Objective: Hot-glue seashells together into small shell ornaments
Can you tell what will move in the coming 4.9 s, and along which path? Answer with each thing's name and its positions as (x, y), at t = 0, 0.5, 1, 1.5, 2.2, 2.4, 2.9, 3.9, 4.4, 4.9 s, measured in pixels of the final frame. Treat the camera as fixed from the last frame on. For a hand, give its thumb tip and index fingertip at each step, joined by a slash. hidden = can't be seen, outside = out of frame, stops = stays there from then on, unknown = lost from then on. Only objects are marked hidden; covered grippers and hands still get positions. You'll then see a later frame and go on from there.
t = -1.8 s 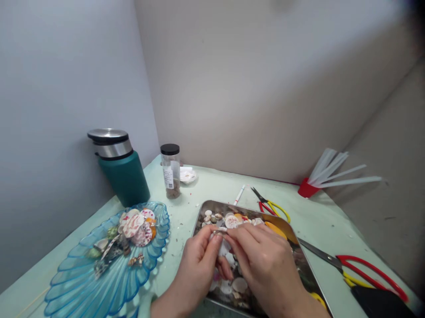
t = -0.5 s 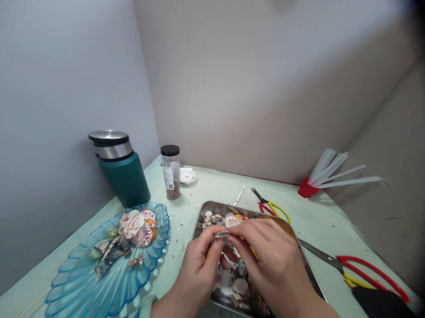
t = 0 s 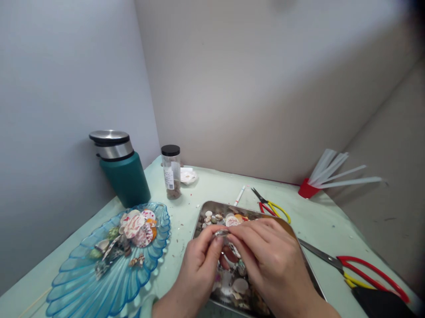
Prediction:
left hand: (224, 236)/(231, 231) (223, 235)/(230, 233) (223, 238)/(231, 231) (223, 240)/(234, 230) (216, 229)/(234, 230) (217, 229)/(234, 235) (218, 229)/(233, 239) (227, 234)/(229, 243) (227, 234)/(228, 247) (228, 237)/(227, 253)
right hand: (235, 234)/(225, 236) (236, 235)/(227, 239) (235, 236)/(226, 235) (236, 236)/(227, 234) (237, 235)/(228, 235) (238, 236)/(230, 238) (239, 236)/(232, 241) (235, 235)/(231, 245) (235, 236)/(231, 247) (236, 236)/(229, 244)

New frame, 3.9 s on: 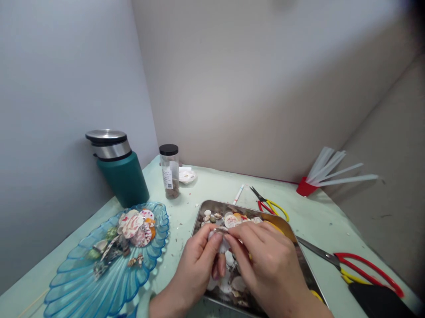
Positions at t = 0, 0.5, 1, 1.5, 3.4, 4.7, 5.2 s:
small white seashell ornament: (221, 238) (223, 240) (223, 240) (222, 239) (229, 250) (223, 249) (228, 260)
left hand: (225, 232)/(228, 242) (225, 233)/(227, 245) (226, 235)/(225, 252) (224, 230)/(226, 243) (236, 243)/(231, 244) (228, 239)/(226, 241) (232, 245)/(229, 249)
right hand: (233, 234)/(230, 243) (233, 234)/(230, 246) (235, 235)/(228, 242) (232, 231)/(226, 232) (386, 270)/(384, 261) unknown

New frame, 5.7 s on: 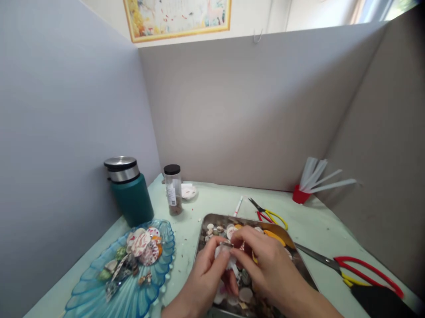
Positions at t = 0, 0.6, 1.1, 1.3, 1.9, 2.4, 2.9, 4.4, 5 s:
left hand: (231, 248)/(234, 253) (224, 243)/(230, 248) (227, 247)/(231, 245) (224, 245)/(227, 246) (226, 251)/(227, 243) (224, 244)/(230, 247) (227, 246)/(228, 250) (227, 243)/(227, 251) (228, 247)/(232, 254)
right hand: (235, 248)/(234, 251) (235, 248)/(238, 255) (238, 247)/(237, 253) (237, 248)/(236, 253) (236, 251)/(230, 243) (238, 249)/(233, 252) (239, 247)/(234, 243) (234, 252)/(234, 248) (235, 251)/(234, 252)

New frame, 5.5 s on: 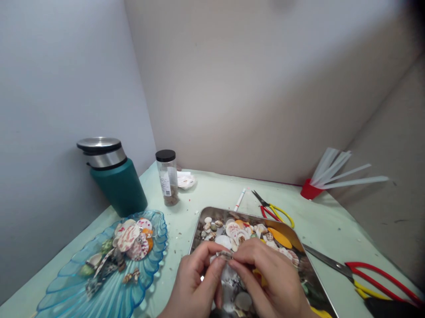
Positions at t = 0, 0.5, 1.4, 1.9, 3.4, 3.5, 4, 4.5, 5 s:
small white seashell ornament: (224, 257) (224, 259) (224, 259) (224, 262) (218, 251) (218, 251) (228, 261) (229, 256) (228, 257)
left hand: (227, 255)/(230, 261) (227, 256)/(231, 263) (225, 255)/(230, 255) (227, 258)/(230, 263) (219, 248)/(217, 238) (218, 247)/(218, 238) (225, 259)/(236, 255) (229, 261)/(230, 249) (227, 257)/(231, 253)
right hand: (238, 260)/(236, 268) (238, 264)/(236, 269) (238, 263)/(236, 267) (239, 266)/(236, 269) (284, 299)/(284, 281) (281, 302)/(281, 282) (250, 270)/(255, 269) (244, 257)/(241, 268) (242, 262)/(235, 264)

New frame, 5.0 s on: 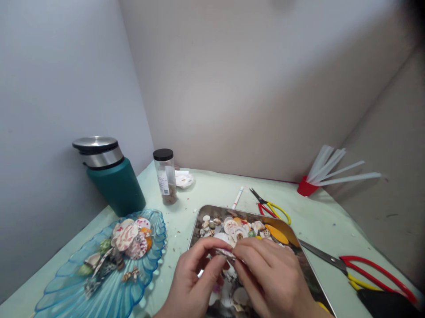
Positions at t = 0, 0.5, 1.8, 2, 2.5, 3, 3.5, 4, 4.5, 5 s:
left hand: (225, 253)/(229, 250) (225, 252)/(228, 250) (229, 262)/(235, 264) (228, 261)/(235, 262) (223, 252)/(227, 258) (226, 256)/(231, 253) (222, 259)/(231, 258) (222, 257)/(231, 256) (221, 246)/(228, 259) (227, 252)/(230, 254)
right hand: (240, 258)/(233, 260) (238, 259)/(231, 261) (242, 259)/(238, 275) (242, 258)/(241, 279) (235, 260)/(236, 263) (239, 261)/(235, 266) (239, 263)/(233, 261) stops

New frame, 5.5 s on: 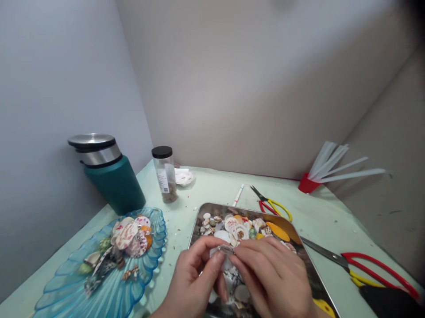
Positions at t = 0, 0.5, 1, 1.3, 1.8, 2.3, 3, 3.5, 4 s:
small white seashell ornament: (225, 254) (224, 254) (224, 254) (223, 254) (224, 256) (224, 255) (222, 256) (223, 256) (230, 264)
left hand: (226, 250)/(229, 252) (227, 251)/(230, 256) (226, 251)/(231, 250) (228, 254)/(231, 252) (226, 255)/(233, 253) (227, 255)/(231, 254) (226, 253)/(230, 260) (225, 249)/(228, 243) (233, 258)/(230, 263)

